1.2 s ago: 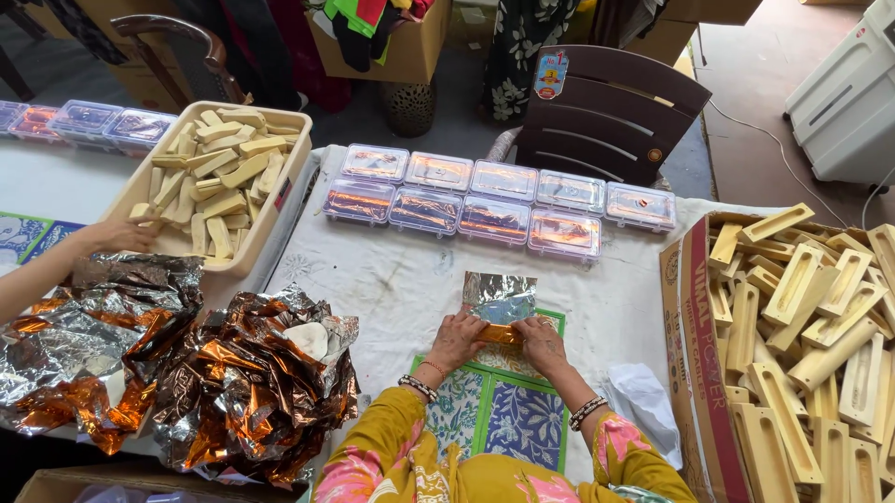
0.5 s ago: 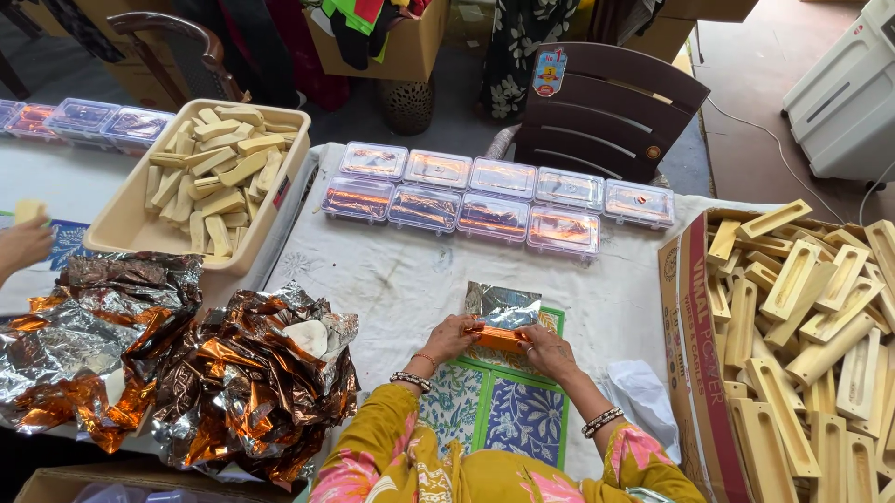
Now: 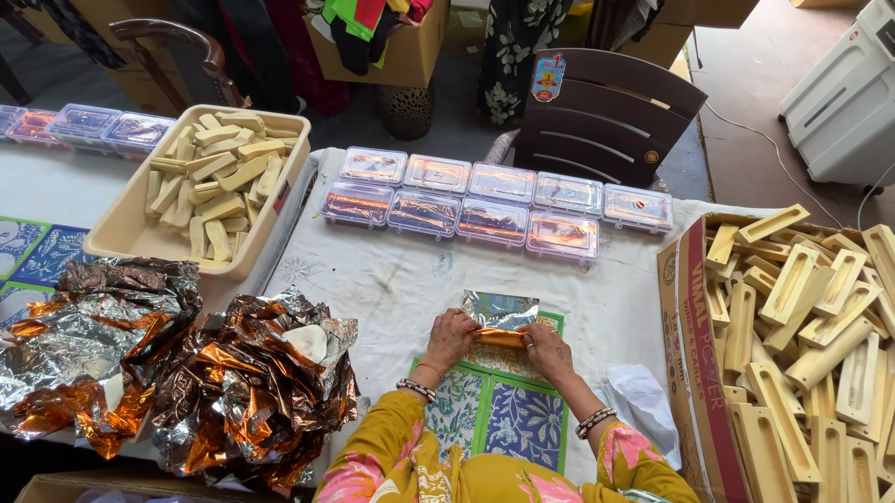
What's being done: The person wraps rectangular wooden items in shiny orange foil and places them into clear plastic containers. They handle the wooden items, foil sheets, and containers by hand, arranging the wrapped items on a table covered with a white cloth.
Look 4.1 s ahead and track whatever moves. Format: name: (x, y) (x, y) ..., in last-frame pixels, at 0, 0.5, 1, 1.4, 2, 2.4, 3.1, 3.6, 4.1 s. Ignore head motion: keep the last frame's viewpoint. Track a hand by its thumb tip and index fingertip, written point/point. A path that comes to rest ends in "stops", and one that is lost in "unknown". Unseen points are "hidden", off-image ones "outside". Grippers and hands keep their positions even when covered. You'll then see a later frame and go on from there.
left hand: (478, 334)/(478, 327) (477, 340)/(479, 326) (475, 331)/(476, 322) (474, 341)/(479, 326) (478, 328)/(479, 322) (477, 342)/(471, 332) (472, 332)/(470, 327) (472, 344)/(475, 324) (469, 320)/(452, 299)
right hand: (524, 337)/(521, 331) (525, 345)/(523, 332) (530, 335)/(528, 331) (523, 348)/(525, 328) (529, 338)/(524, 329) (524, 346)/(524, 330) (526, 344)/(525, 337) (522, 354)/(525, 329) (532, 355)/(520, 359)

